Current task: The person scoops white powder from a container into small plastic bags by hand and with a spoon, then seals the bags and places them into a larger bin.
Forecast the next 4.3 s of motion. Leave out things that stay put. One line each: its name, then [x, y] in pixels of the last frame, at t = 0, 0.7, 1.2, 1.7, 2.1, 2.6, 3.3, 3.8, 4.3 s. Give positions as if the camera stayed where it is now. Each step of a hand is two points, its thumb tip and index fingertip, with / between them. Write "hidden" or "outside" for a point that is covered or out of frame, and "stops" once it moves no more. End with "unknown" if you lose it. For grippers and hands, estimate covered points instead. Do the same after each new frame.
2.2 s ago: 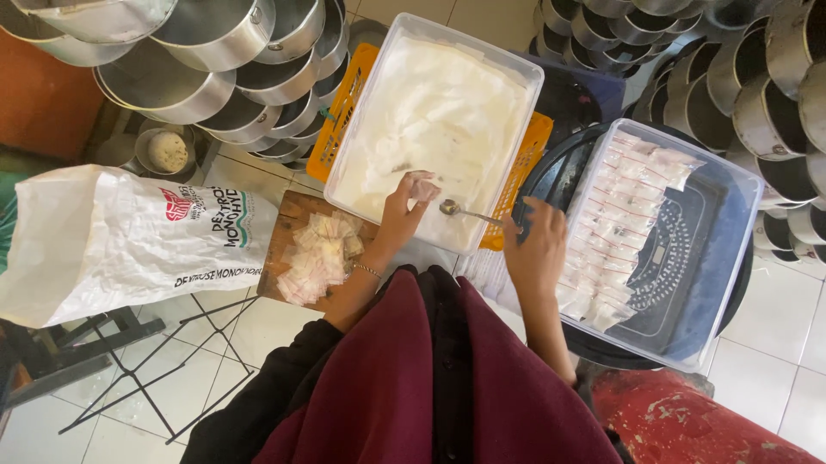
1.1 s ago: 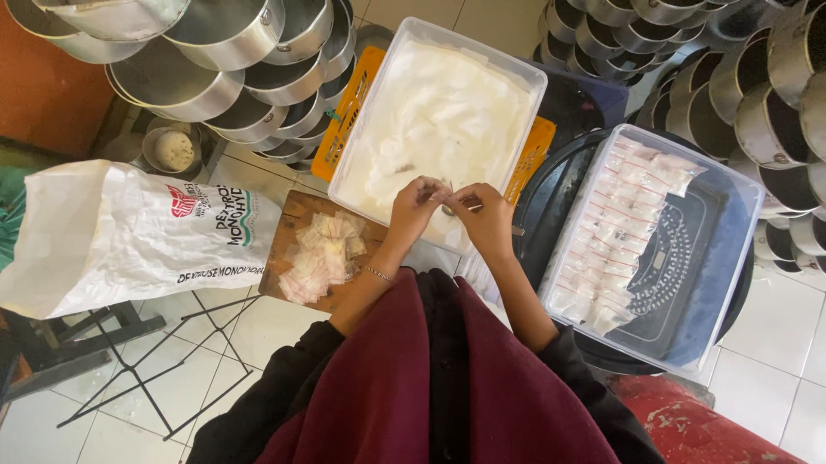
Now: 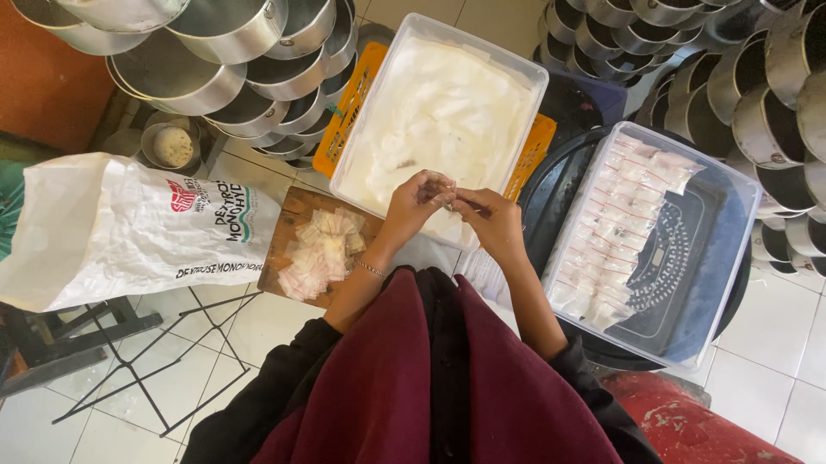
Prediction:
metal spoon: [483, 216] [483, 216] [483, 216] [483, 216] [483, 216] [483, 216] [483, 216] [483, 216] [469, 203]
small clear zip bag: [445, 197] [446, 197] [445, 197] [445, 197] [440, 197] [438, 190] [442, 190] [424, 183] [387, 178]
left hand: [456, 195]/[451, 183] [455, 202]/[450, 185] [456, 201]/[450, 185] [455, 201]/[452, 187] [449, 203]/[440, 184] [448, 202]/[448, 170] [456, 206]/[454, 179] [443, 199]/[434, 177] [410, 181]/[392, 156]
right hand: [455, 206]/[458, 192] [456, 207]/[456, 194] [457, 207]/[454, 195] [456, 205]/[455, 197] [460, 196]/[457, 195] [459, 204]/[447, 194] [462, 202]/[453, 189] [495, 210]/[504, 192] [479, 208]/[484, 196]

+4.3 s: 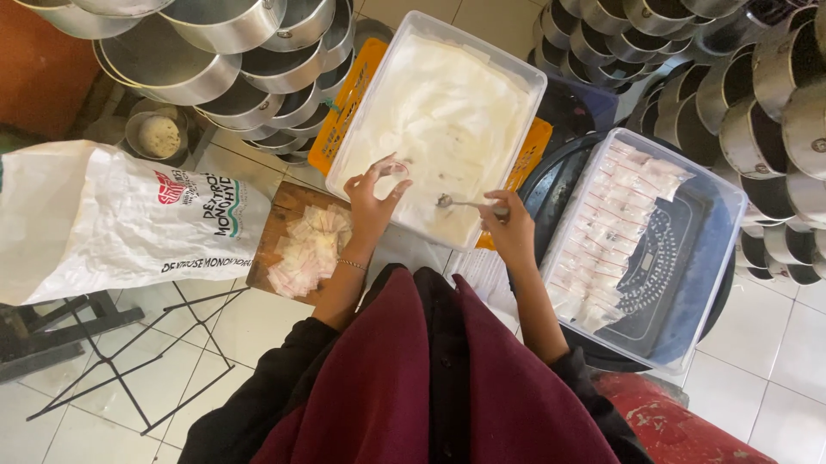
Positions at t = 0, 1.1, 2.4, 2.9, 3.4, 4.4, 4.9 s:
metal spoon: [472, 205] [471, 186] [447, 173] [433, 175] [428, 172] [432, 208] [455, 200]
small clear zip bag: [391, 177] [391, 186] [418, 189] [429, 184] [424, 180] [376, 175] [378, 180]
left hand: [415, 181]/[397, 155] [415, 191]/[398, 166] [438, 201]/[425, 169] [443, 199]/[434, 166] [439, 190]/[424, 163] [402, 181]/[376, 155] [405, 182]/[381, 159]
right hand: [482, 210]/[487, 198] [507, 177]/[492, 183] [465, 152]/[459, 166] [437, 150]/[448, 164] [431, 154]/[445, 169] [461, 194]/[446, 203] [500, 185]/[478, 197]

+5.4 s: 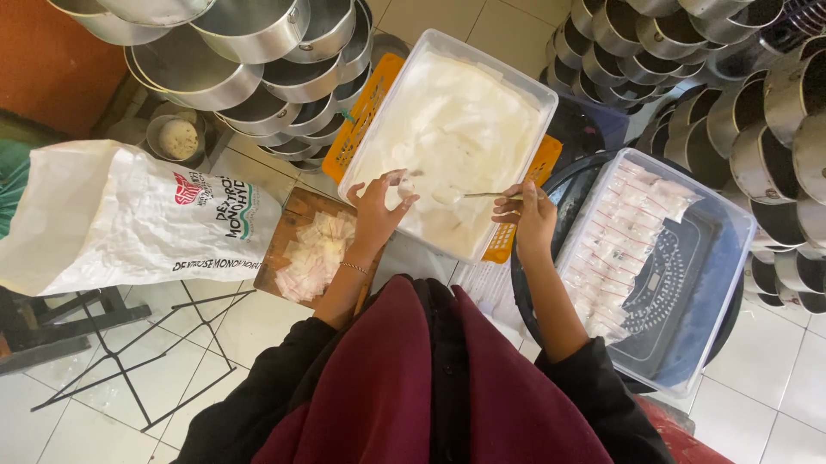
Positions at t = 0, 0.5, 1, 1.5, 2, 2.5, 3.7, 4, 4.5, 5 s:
metal spoon: [484, 195] [477, 177] [459, 174] [447, 171] [443, 170] [444, 166] [455, 218] [460, 234] stops
small clear zip bag: [401, 188] [422, 197] [435, 194] [435, 190] [432, 187] [431, 181] [415, 181] [423, 185] [433, 194] [445, 201]
left hand: [423, 196]/[406, 171] [441, 207]/[430, 177] [449, 205]/[437, 173] [452, 203]/[433, 169] [451, 201]/[432, 166] [449, 197]/[428, 162] [435, 193]/[412, 160] [442, 199]/[423, 165] [452, 210]/[437, 175] [462, 218]/[449, 183]
right hand: [536, 183]/[510, 192] [518, 147]/[499, 171] [465, 146]/[469, 172] [453, 140]/[462, 169] [448, 142]/[457, 169] [449, 140]/[460, 164] [481, 233]/[471, 228] [477, 262]/[474, 252] [490, 226]/[494, 220] [464, 206]/[463, 202]

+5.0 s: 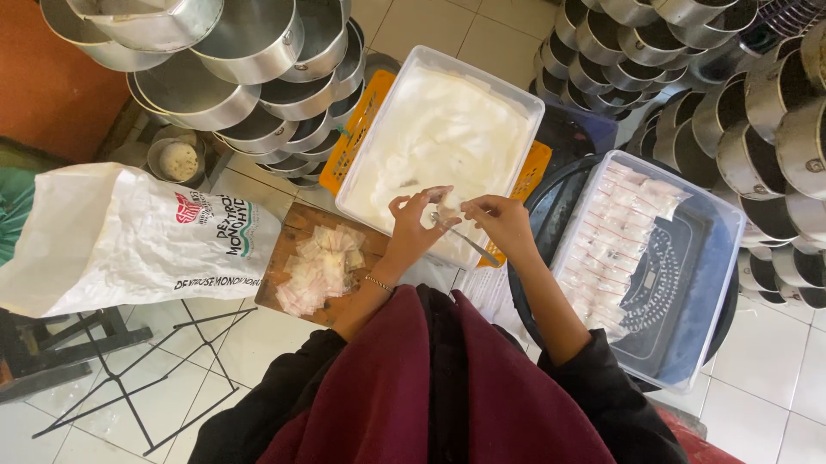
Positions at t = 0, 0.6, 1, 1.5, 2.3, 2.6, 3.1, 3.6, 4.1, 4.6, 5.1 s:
left hand: [466, 222]/[452, 188] [459, 222]/[445, 197] [441, 207]/[439, 207] [440, 212]/[436, 211] [445, 216]/[448, 195] [445, 210]/[444, 206] [456, 206]/[455, 202] [458, 209]/[454, 205] [455, 212]/[452, 210] stops

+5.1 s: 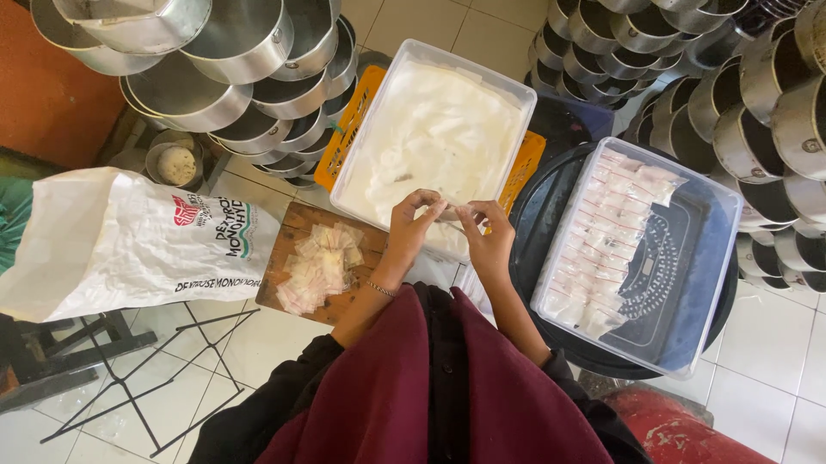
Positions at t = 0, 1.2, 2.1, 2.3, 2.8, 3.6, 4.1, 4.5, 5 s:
small clear zip bag: [449, 214] [458, 220] [574, 259] [594, 249] [644, 214] [641, 200] hidden hidden hidden
left hand: [446, 203]/[444, 203] [461, 211]/[456, 210] [587, 247]/[579, 241] [606, 239]/[597, 231] [619, 226]/[629, 215] [616, 222]/[631, 201] [631, 149]/[631, 148] [366, 135]/[364, 134] [215, 293]/[226, 297]
right hand: [461, 210]/[464, 210] [475, 218]/[480, 218] [591, 257]/[593, 256] [610, 249]/[611, 250] [654, 211]/[657, 211] [631, 197]/[645, 192] [636, 136]/[625, 142] [408, 103]/[403, 111] [245, 250]/[252, 256]

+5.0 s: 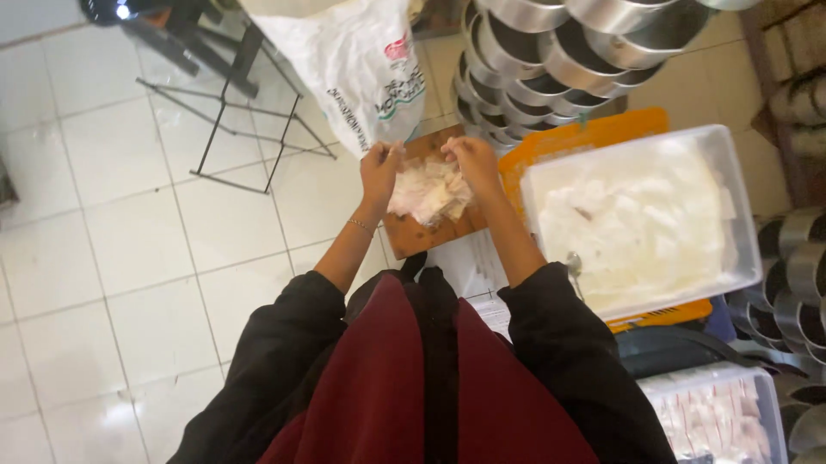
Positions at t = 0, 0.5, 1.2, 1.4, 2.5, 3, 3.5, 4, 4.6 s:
small clear zip bag: hidden hidden hidden hidden [424, 180] [423, 192] [490, 194] [613, 289] [639, 314]
left hand: [401, 143]/[400, 154] [403, 177]/[407, 180] [401, 177]/[398, 174] [412, 177]/[410, 172] [420, 172]/[417, 171] [408, 186]/[414, 177] [484, 176]/[482, 172] [624, 276]/[623, 274] [652, 312]/[649, 295]
right hand: [451, 140]/[446, 148] [444, 181]/[441, 185] [421, 166]/[425, 162] [427, 166]/[433, 158] [434, 164]/[429, 170] [431, 185]/[431, 183] [506, 192]/[513, 190] [617, 300]/[622, 298] [648, 331]/[654, 326]

